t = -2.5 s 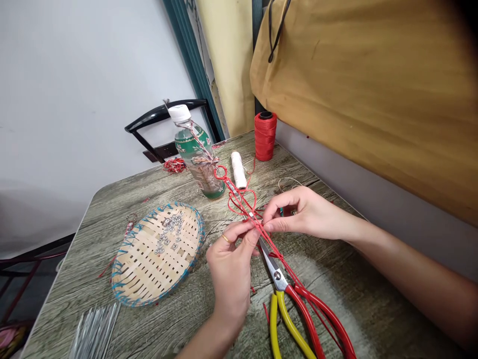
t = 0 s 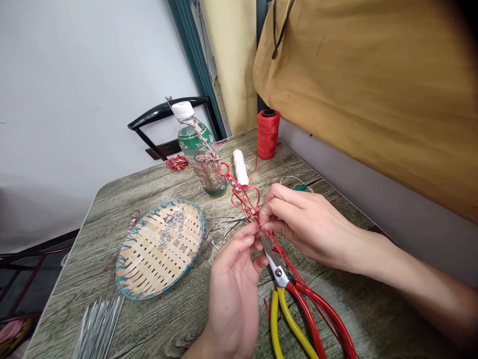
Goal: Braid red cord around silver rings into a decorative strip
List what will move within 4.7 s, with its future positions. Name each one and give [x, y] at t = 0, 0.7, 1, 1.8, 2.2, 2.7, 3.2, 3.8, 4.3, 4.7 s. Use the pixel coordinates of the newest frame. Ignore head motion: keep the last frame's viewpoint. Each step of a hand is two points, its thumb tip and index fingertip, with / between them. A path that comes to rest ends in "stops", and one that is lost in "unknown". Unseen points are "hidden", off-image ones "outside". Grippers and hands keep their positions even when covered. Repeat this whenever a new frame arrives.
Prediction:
left hand: [250, 236]/[258, 223] [256, 232]/[255, 227] [258, 231]/[254, 226] [266, 246]/[268, 243] [273, 262]/[273, 257] [276, 256]/[276, 257] [273, 252]/[275, 253] [274, 247]/[273, 247] [272, 246]/[271, 243] [236, 220]/[228, 214]

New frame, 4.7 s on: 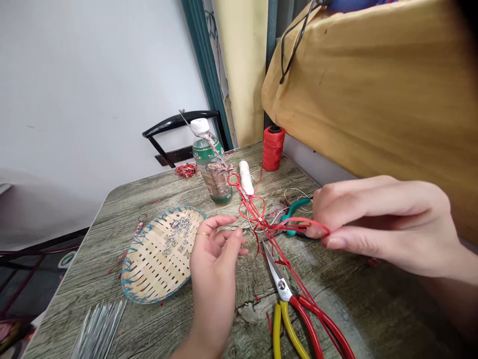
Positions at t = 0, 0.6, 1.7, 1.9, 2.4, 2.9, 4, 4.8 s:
left hand: [243, 228]/[236, 221] [250, 217]/[250, 216] [249, 220]/[251, 219] [253, 232]/[260, 235] [261, 266]/[271, 269] [234, 224]/[237, 205] [261, 225]/[260, 216] [261, 224]/[263, 216]
right hand: [323, 250]/[317, 246] [305, 216]/[305, 215] [266, 208]/[268, 215] [276, 206]/[273, 212] [276, 234]/[283, 235] [272, 236]/[280, 239] [298, 202]/[297, 194] [254, 203]/[251, 199]

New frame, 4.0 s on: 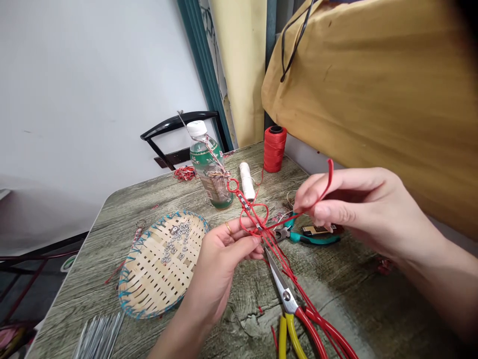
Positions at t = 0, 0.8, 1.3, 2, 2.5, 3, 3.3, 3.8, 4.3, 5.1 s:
left hand: [264, 236]/[263, 225] [264, 235]/[266, 226] [263, 234]/[266, 227] [260, 236]/[264, 225] [259, 236]/[254, 234] [258, 243]/[262, 237] [266, 244]/[267, 240] [263, 237]/[263, 229] [255, 245]/[255, 248] [242, 289]/[243, 286]
right hand: [305, 214]/[305, 206] [256, 212]/[252, 206] [263, 206]/[276, 214] [278, 207]/[292, 217] [284, 208]/[295, 229] [274, 234]/[264, 232] [272, 240]/[268, 238] [272, 237]/[277, 241] [274, 238]/[278, 242] [274, 227]/[281, 236]

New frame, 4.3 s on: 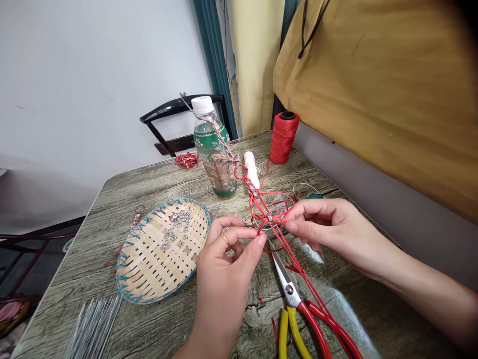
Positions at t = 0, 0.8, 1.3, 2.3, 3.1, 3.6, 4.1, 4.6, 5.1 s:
red cord braid with silver rings: [267, 213] [264, 212] [262, 208] [260, 206] [260, 204] [261, 205] [257, 201] stops
left hand: [262, 236]/[262, 240] [246, 281]/[246, 278] [272, 225]/[267, 226] [253, 211]/[254, 216] [258, 213]/[260, 238] [252, 216]/[262, 226] [231, 209]/[245, 209] [245, 207]/[227, 205] [265, 208]/[261, 213]
right hand: [284, 230]/[288, 235] [285, 218]/[290, 229] [280, 219]/[271, 218] [273, 204]/[274, 210] [260, 212]/[257, 211] [277, 200]/[282, 209] [291, 187]/[298, 197] [279, 194]/[276, 197] [269, 201]/[275, 212]

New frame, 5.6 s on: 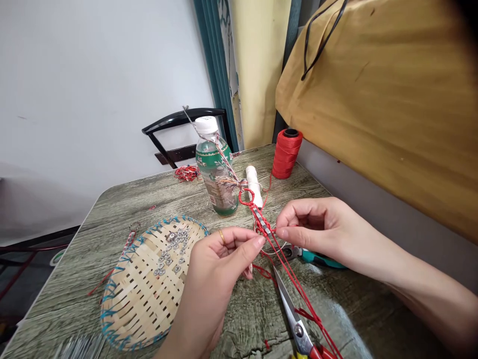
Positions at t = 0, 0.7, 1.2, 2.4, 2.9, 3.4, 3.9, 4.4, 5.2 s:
left hand: [262, 236]/[262, 242] [251, 229]/[250, 226] [254, 227]/[256, 235] [260, 232]/[257, 227] [256, 233]/[257, 229] [264, 232]/[265, 248] [260, 232]/[262, 238] [262, 228]/[261, 230] [261, 228]/[261, 232]
right hand: [276, 236]/[283, 240] [273, 226]/[261, 223] [274, 216]/[278, 227] [271, 230]/[268, 228] [277, 225]/[275, 226] [270, 230]/[278, 242] [275, 220]/[282, 234] [270, 225]/[274, 230] [268, 220]/[272, 227]

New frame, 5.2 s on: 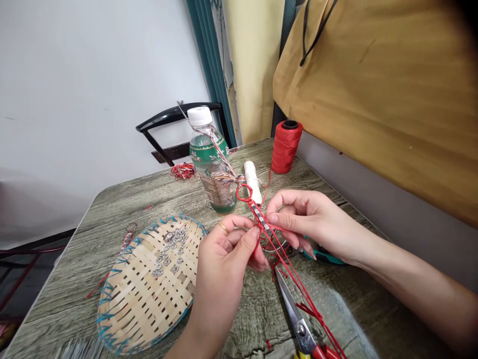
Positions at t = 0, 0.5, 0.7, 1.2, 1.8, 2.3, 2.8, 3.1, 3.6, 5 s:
red cord braid with silver rings: [263, 222] [261, 226] [261, 227] [259, 227] [258, 227] [256, 234] [257, 233] [257, 234] [256, 234] [263, 225]
left hand: [259, 226]/[259, 230] [275, 246]/[280, 249] [260, 237]/[264, 226] [258, 225]/[268, 215] [262, 234]/[257, 219] [268, 244]/[249, 220] [269, 250]/[250, 225] [269, 249]/[250, 224] [269, 247]/[250, 223] [259, 239]/[257, 236]
right hand: [267, 217]/[271, 224] [266, 234]/[261, 242] [266, 240]/[267, 249] [266, 244]/[270, 254] [261, 247]/[265, 260] [262, 246]/[268, 268] [262, 247]/[263, 269] [263, 248]/[265, 267] [261, 247]/[267, 265] [288, 240]/[285, 243]

